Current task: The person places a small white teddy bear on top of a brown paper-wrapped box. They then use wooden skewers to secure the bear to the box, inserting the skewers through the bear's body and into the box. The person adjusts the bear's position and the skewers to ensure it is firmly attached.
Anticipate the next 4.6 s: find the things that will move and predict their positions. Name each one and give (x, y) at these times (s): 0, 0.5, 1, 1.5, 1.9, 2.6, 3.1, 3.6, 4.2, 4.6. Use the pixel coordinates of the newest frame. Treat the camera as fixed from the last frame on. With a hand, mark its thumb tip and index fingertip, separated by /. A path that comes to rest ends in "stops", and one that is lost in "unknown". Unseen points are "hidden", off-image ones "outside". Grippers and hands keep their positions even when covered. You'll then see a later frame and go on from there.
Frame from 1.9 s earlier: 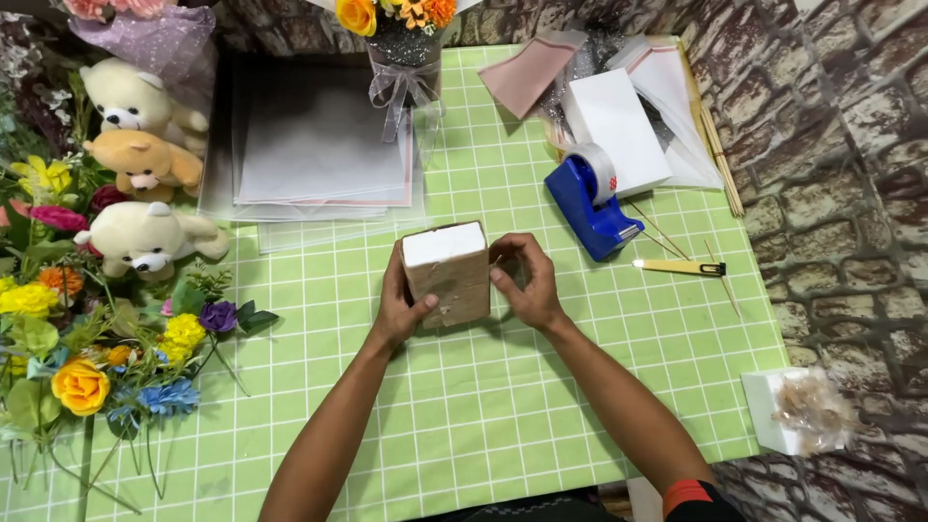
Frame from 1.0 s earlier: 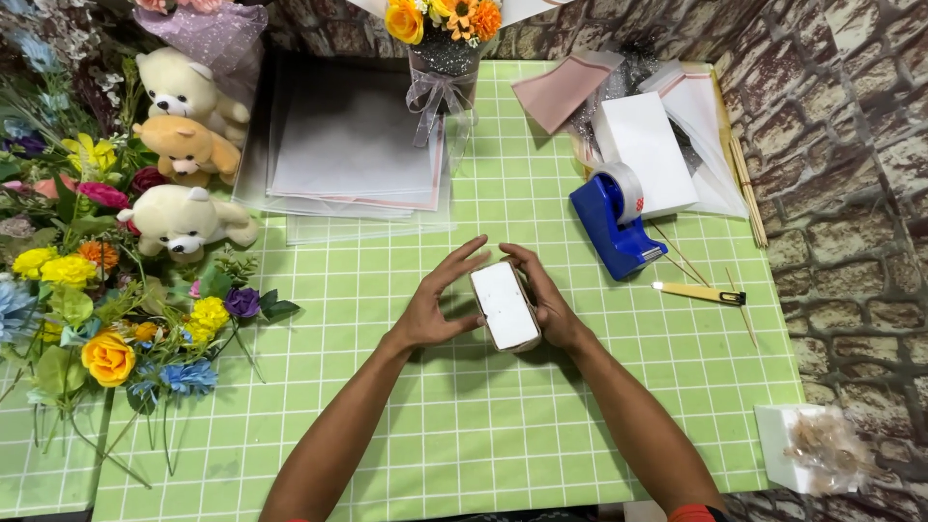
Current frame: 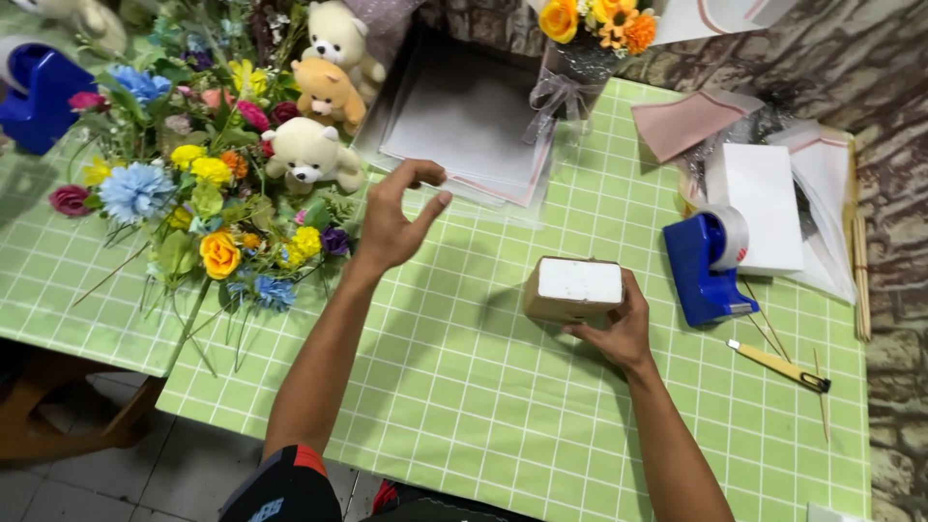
small white teddy bear: (312, 154) (312, 154) (300, 108) (497, 224) (511, 250) (491, 243) (492, 242) (492, 243) (496, 241) (493, 235)
long wooden skewer: (764, 318) (764, 318) (764, 318) (764, 318) (764, 318) (764, 318) (872, 340) (818, 262) (693, 260) (637, 341)
left hand: (450, 192)/(444, 173) (271, 170)/(307, 111) (304, 127)/(261, 71) (482, 225)/(484, 167) (528, 287)/(518, 217) (505, 269)/(494, 227) (506, 268)/(493, 228) (504, 269)/(491, 227) (506, 266)/(492, 226) (503, 259)/(487, 226)
right hand: (560, 328)/(594, 266) (594, 319)/(601, 259) (606, 312)/(606, 256) (664, 306)/(636, 259) (770, 306)/(758, 302) (804, 325)/(797, 325) (862, 319)/(870, 314) (764, 293)/(791, 258) (678, 291)/(684, 266) (645, 325)/(649, 262)

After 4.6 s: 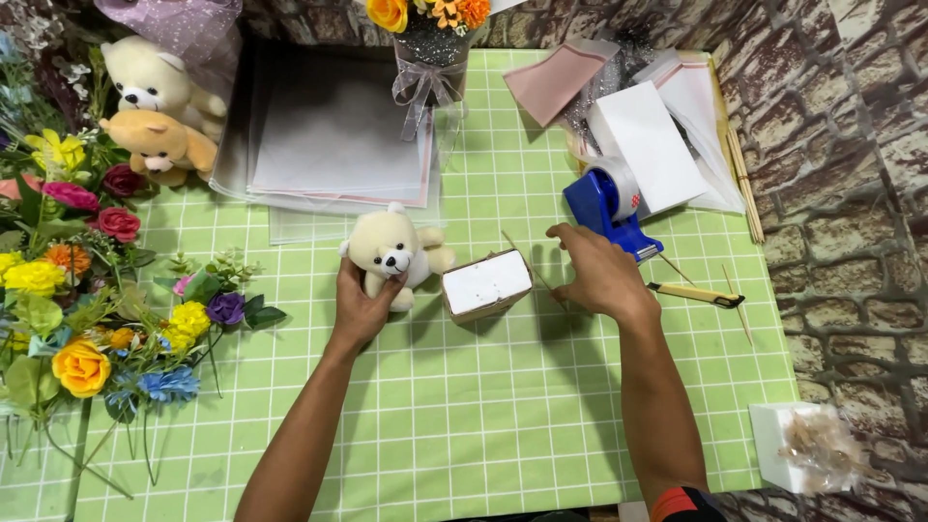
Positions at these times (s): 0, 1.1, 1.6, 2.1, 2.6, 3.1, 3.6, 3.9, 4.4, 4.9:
brown paper-wrapped foam box: (487, 286) (487, 286) (480, 305) stops
small white teddy bear: (393, 251) (487, 250) (487, 243) (491, 247) (485, 247) stops
left hand: (406, 276)/(380, 245) (472, 277)/(465, 225) (469, 271)/(462, 218) (471, 276)/(466, 217) (469, 275)/(464, 220) (476, 277)/(467, 219) (470, 271)/(459, 216) (474, 274)/(465, 224) (479, 279)/(476, 225) (479, 272)/(466, 213)
right hand: (562, 300)/(550, 236) (513, 295)/(520, 225) (503, 297)/(513, 223) (498, 301)/(515, 232) (519, 323)/(519, 220) (514, 266)/(525, 226) (503, 298)/(510, 227) (500, 301)/(510, 226) (508, 268)/(523, 234) (500, 280)/(525, 222)

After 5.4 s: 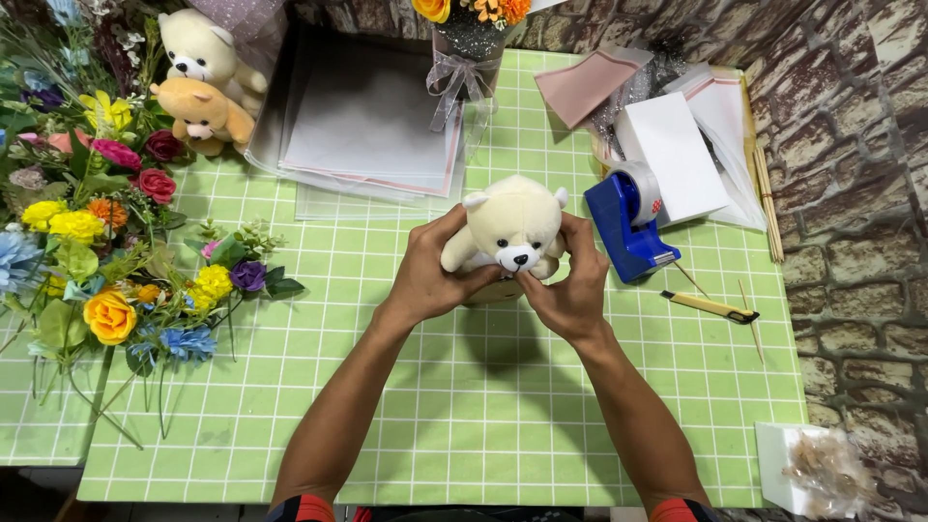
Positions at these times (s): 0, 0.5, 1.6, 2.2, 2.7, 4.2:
left hand: (502, 271)/(494, 202) (494, 271)/(492, 205) (494, 267)/(490, 205) (504, 269)/(493, 207) (512, 253)/(491, 206) (447, 302)/(524, 206)
right hand: (516, 252)/(547, 218) (515, 255)/(550, 215) (556, 240)/(563, 202) (527, 256)/(549, 224) (525, 260)/(545, 224) (525, 257)/(557, 225)

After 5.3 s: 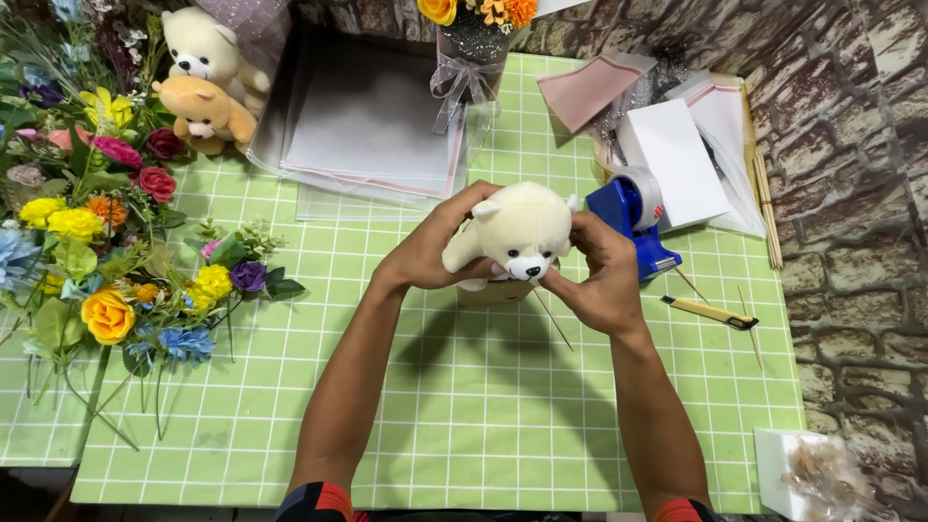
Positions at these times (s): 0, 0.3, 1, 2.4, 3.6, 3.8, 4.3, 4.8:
short wooden skewer: (690, 284) (690, 284) (690, 284) (690, 284) (711, 261) (622, 266) (561, 263) (554, 263)
left hand: (507, 271)/(514, 204) (508, 274)/(518, 212) (500, 264)/(509, 218) (494, 256)/(507, 222) (500, 255)/(510, 224) (501, 254)/(512, 218) stops
right hand: (532, 262)/(546, 224) (532, 258)/(547, 221) (519, 289)/(535, 222) (731, 250)/(731, 240) (700, 278)/(747, 203) (618, 267)/(678, 221) (544, 262)/(574, 255) (539, 264)/(563, 263)

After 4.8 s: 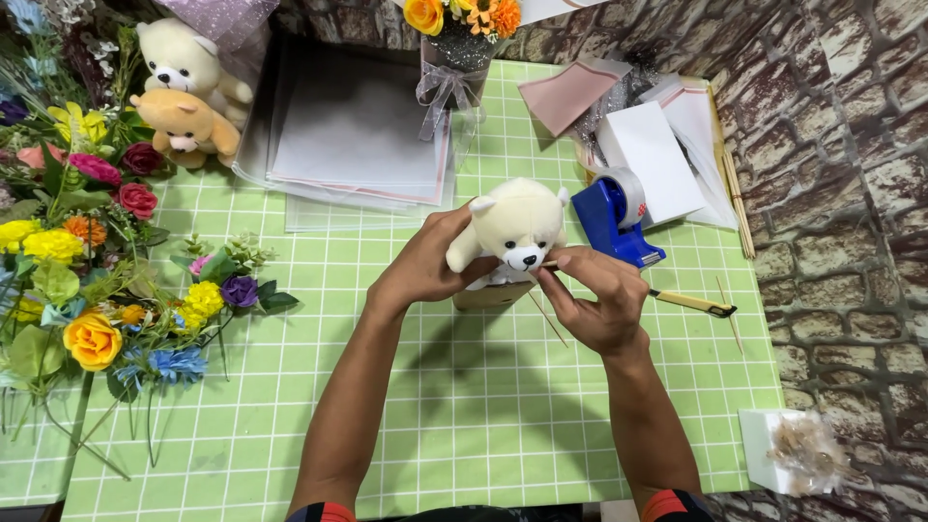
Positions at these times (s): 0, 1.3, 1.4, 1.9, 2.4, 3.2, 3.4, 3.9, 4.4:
short wooden skewer: (550, 264) (546, 259) (546, 260) (549, 245) (552, 247) (552, 247) stops
right hand: (536, 265)/(561, 263) (529, 261)/(552, 255) (531, 262)/(553, 254) (531, 252)/(556, 228) (527, 254)/(559, 237) (531, 257)/(561, 238) (531, 257)/(561, 239) (530, 258)/(559, 235) (541, 252)/(548, 241)

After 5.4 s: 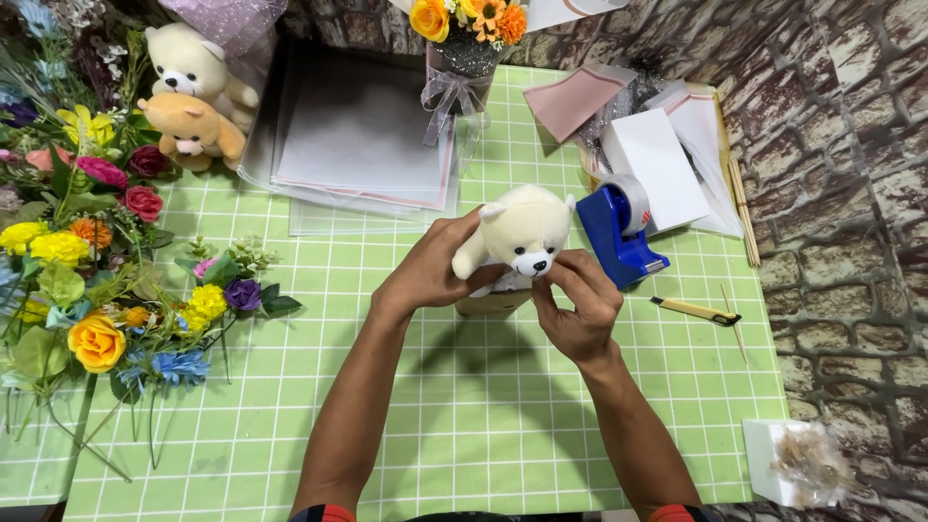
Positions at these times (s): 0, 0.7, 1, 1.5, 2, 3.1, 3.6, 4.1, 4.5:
short wooden skewer: (734, 323) (734, 323) (734, 323) (734, 323) (742, 309) (729, 267) (622, 297) (505, 299) (499, 298)
left hand: (505, 273)/(517, 225) (504, 273)/(514, 226) (502, 273)/(513, 228) (508, 275)/(505, 243) (488, 275)/(501, 245) (493, 272)/(505, 244) (496, 272)/(510, 237) (497, 273)/(511, 229) (499, 274)/(513, 228)
right hand: (543, 263)/(533, 263) (543, 262)/(530, 266) (561, 268)/(560, 267) (804, 290)/(806, 273) (733, 298)/(735, 303) (734, 245)/(752, 217) (646, 280)/(670, 270) (517, 295)/(517, 316) (519, 290)/(521, 311)

